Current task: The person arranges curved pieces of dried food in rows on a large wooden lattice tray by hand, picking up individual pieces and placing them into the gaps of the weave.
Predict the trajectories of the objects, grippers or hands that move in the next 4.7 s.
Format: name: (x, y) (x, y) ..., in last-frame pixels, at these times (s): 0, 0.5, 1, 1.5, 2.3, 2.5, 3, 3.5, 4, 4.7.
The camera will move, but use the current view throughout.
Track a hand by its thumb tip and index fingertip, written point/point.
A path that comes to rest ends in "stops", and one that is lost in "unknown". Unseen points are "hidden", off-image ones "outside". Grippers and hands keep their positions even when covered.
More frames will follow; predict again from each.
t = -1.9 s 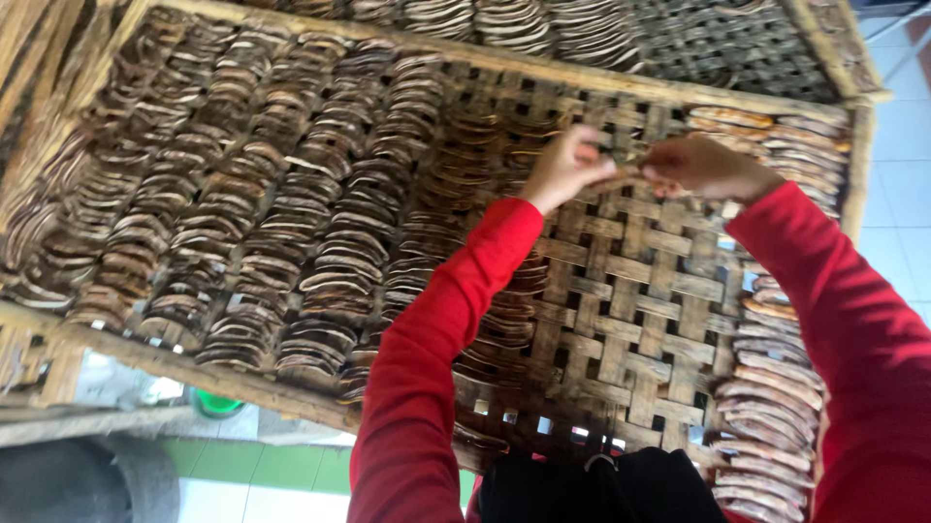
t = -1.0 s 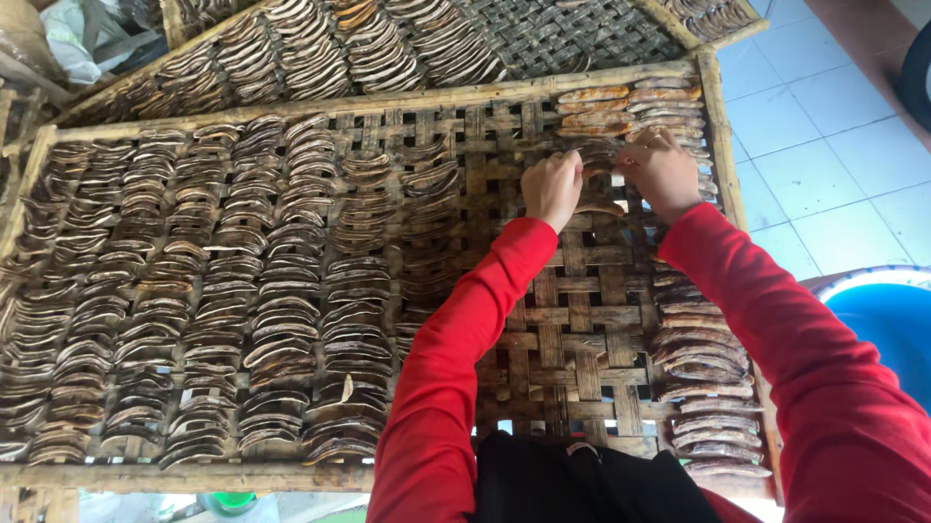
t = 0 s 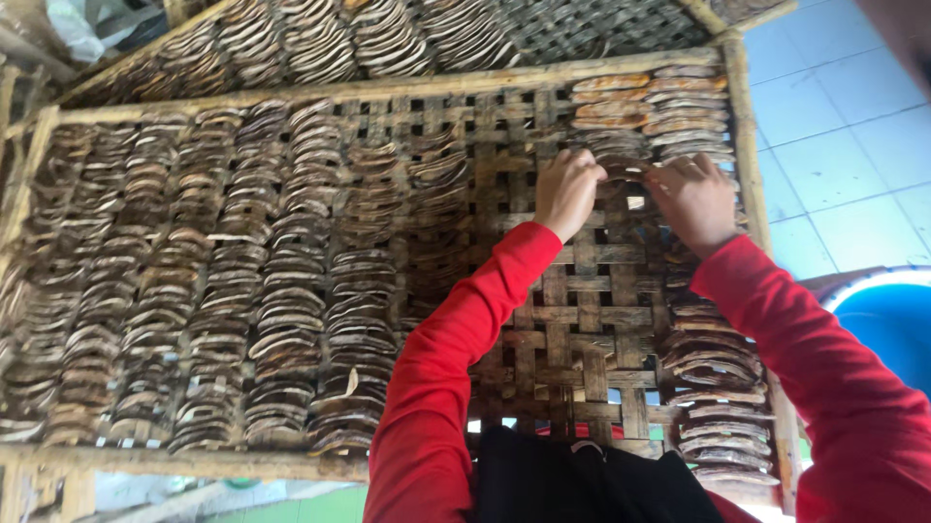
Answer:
curved brown dried slice: hidden (408, 161) (406, 142) (381, 127) (623, 184) (619, 184) (608, 182) hidden hidden hidden
curved grey-brown dried slice: hidden hidden hidden hidden (432, 155) (432, 155) (432, 155) (432, 155) (435, 156) (556, 153)
left hand: (592, 176)/(599, 180) (387, 184)/(390, 175) (359, 199)/(356, 196) (367, 212)/(360, 204) (609, 192)/(601, 175) (599, 190)/(594, 178) (583, 187)/(579, 185) (459, 236)/(448, 228) (386, 252)/(379, 248) (528, 171)/(521, 154)
right hand: (653, 188)/(657, 183) (489, 190)/(485, 182) (429, 140)/(421, 126) (393, 108)/(397, 107) (646, 193)/(649, 180) (636, 191)/(641, 181) (631, 194)/(636, 187) (453, 165)/(437, 160) (427, 139)/(424, 135) (576, 151)/(571, 147)

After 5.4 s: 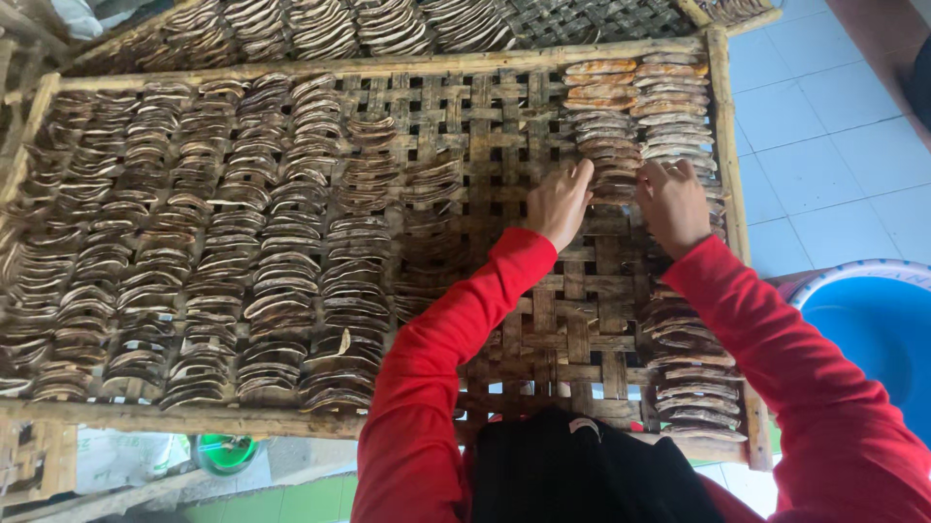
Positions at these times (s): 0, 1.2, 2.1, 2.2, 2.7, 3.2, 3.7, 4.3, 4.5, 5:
curved reddish-brown dried slice: hidden hidden (418, 198) (409, 181) (438, 142) (619, 193) (623, 180) (623, 180) (626, 181) hidden
left hand: (588, 190)/(582, 173) (604, 190)/(589, 175) (332, 251)/(319, 241) (315, 254)/(305, 246) (346, 233)/(339, 223) (576, 211)/(566, 197) (597, 186)/(588, 182) (600, 191)/(592, 186) (602, 181)/(596, 182) (477, 180)/(468, 171)
right hand: (641, 184)/(644, 178) (632, 197)/(644, 182) (444, 199)/(424, 182) (443, 188)/(426, 174) (459, 121)/(461, 121) (655, 189)/(658, 193) (645, 182)/(658, 180) (644, 197)/(648, 193) (647, 192)/(658, 191) (523, 172)/(519, 168)

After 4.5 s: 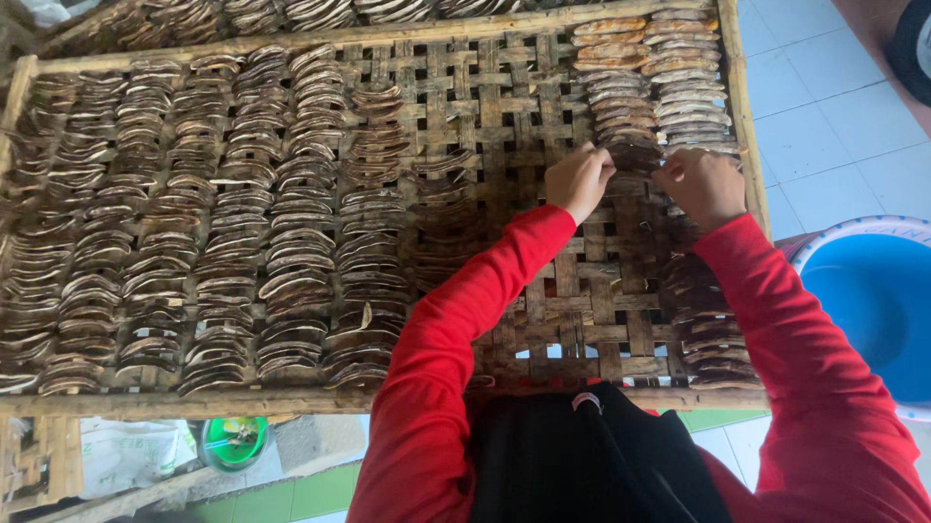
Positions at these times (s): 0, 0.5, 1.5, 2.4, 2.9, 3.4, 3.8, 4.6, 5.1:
curved tan dried slice: hidden hidden (590, 158) (615, 153) hidden hidden hidden hidden hidden
curved orange-brown dried slice: hidden hidden hidden hidden (426, 192) (451, 176) (596, 239) (615, 206) (615, 212)
curved pale dried slice: hidden hidden hidden hidden (430, 200) (448, 183) (592, 241) (591, 209) (551, 216)
left hand: (612, 167)/(606, 167) (491, 171)/(482, 162) (570, 170)/(563, 161) (418, 161)/(419, 158) (373, 237)/(362, 231) (408, 212)/(394, 196) (566, 242)/(559, 228) (566, 206)/(563, 196) (527, 199)/(522, 180)
right hand: (657, 175)/(667, 174) (538, 161)/(533, 157) (617, 156)/(613, 150) (592, 179)/(589, 175) (449, 190)/(439, 182) (478, 151)/(478, 140) (620, 234)/(624, 228) (646, 196)/(651, 191) (647, 211)/(651, 202)

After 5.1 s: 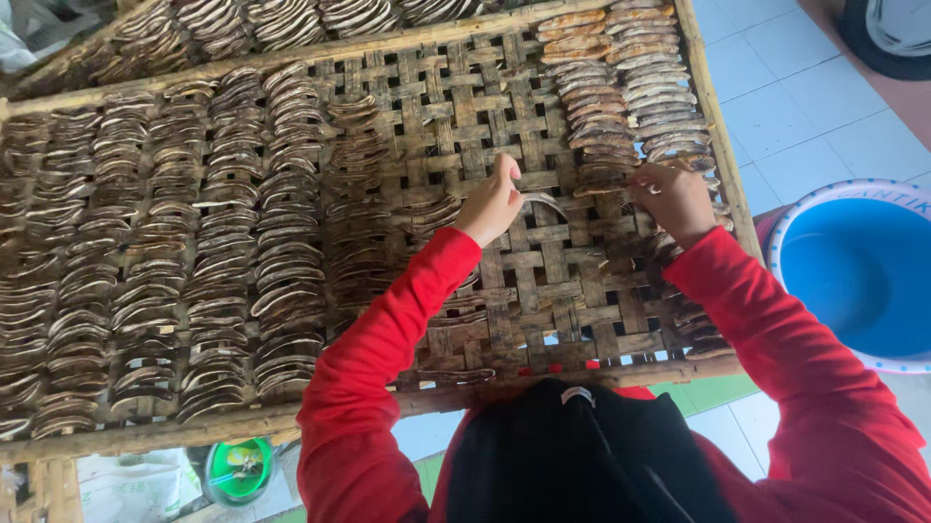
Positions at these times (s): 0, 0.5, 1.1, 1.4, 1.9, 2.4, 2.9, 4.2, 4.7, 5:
curved orange-brown dried slice: (602, 190) (605, 179) (608, 172) (608, 172) hidden hidden hidden hidden hidden hidden
curved pale dried slice: (543, 200) (544, 184) (613, 189) (616, 185) (606, 191) (606, 191) (606, 191) hidden hidden hidden
curved brown dried slice: hidden hidden hidden hidden (447, 214) (447, 214) (445, 189) (580, 205) (570, 201) (570, 201)
left hand: (517, 187)/(510, 169) (523, 187)/(518, 170) (588, 196)/(582, 186) (584, 192)/(584, 187) (446, 205)/(449, 196) (405, 230)/(397, 219) (404, 200)/(405, 202) (541, 193)/(544, 194) (390, 243)/(385, 238) (398, 244)/(392, 236)
right hand: (633, 186)/(635, 177) (638, 183)/(637, 180) (626, 201)/(634, 183) (638, 197)/(641, 183) (678, 186)/(680, 184) (462, 216)/(456, 214) (463, 178)/(459, 173) (601, 195)/(600, 190) (451, 243)/(433, 229) (454, 231)/(437, 220)

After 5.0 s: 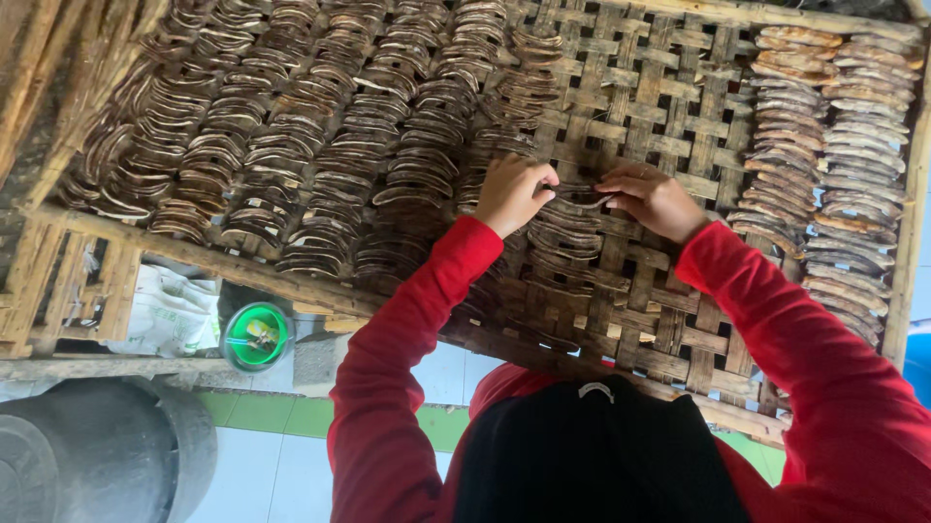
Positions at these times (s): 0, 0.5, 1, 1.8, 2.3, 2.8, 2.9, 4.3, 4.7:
curved dark brown dried slice: (576, 190) (590, 159) (775, 252) (770, 271) (767, 269) (767, 269) (767, 269) hidden hidden
curved brown dried slice: hidden hidden hidden hidden (584, 224) (564, 221) (565, 221) (770, 271) (775, 273)
curved pale dried slice: hidden hidden hidden hidden (581, 236) (565, 234) (566, 235) (708, 286) (723, 270)
left hand: (551, 193)/(551, 183) (586, 193)/(584, 170) (749, 250)/(747, 230) (744, 251)/(737, 247) (626, 145)/(625, 126) (507, 236)/(509, 218) (509, 244)/(512, 226) (663, 266)/(669, 266) (684, 258)/(682, 257)
right hand: (610, 205)/(600, 188) (643, 136)/(625, 126) (814, 264)/(823, 254) (811, 281)/(811, 281) (652, 248)/(647, 232) (597, 234)/(588, 221) (599, 230)/(591, 218) (797, 288)/(804, 282) (820, 293)/(828, 280)

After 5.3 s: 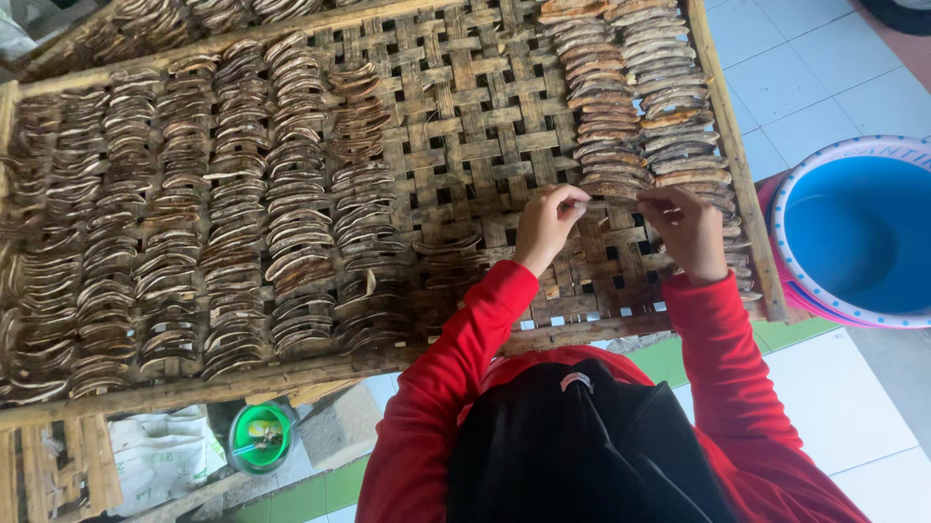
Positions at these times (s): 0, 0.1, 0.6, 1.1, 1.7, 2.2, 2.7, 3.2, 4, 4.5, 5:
curved pale dried slice: (614, 202) (614, 204) (617, 209) (592, 190) hidden hidden hidden hidden hidden hidden hidden
thin curved brown dried slice: (448, 244) (448, 244) (448, 244) (448, 244) (437, 242) (577, 221) (606, 218) (590, 217) (590, 217) (590, 217) hidden
thin curved dark dried slice: hidden hidden hidden hidden hidden hidden (442, 266) (427, 273) (585, 242) (602, 230) (600, 211)
left hand: (583, 210)/(583, 200) (580, 205)/(586, 192) (597, 221)/(590, 205) (410, 283)/(401, 273) (400, 295)/(391, 286) (498, 278)/(479, 251) (407, 322)/(396, 304) (374, 330)/(362, 317) (509, 302)/(504, 287) (534, 312)/(530, 295) (427, 283)/(420, 272)
right hand: (645, 204)/(645, 194) (642, 209)/(643, 200) (640, 213)/(647, 209) (569, 225)/(579, 218) (457, 232)/(451, 228) (601, 226)/(605, 220) (641, 215)/(645, 217) (473, 263)/(459, 248) (623, 245)/(625, 235) (634, 231)/(643, 232) (650, 224)/(649, 226)

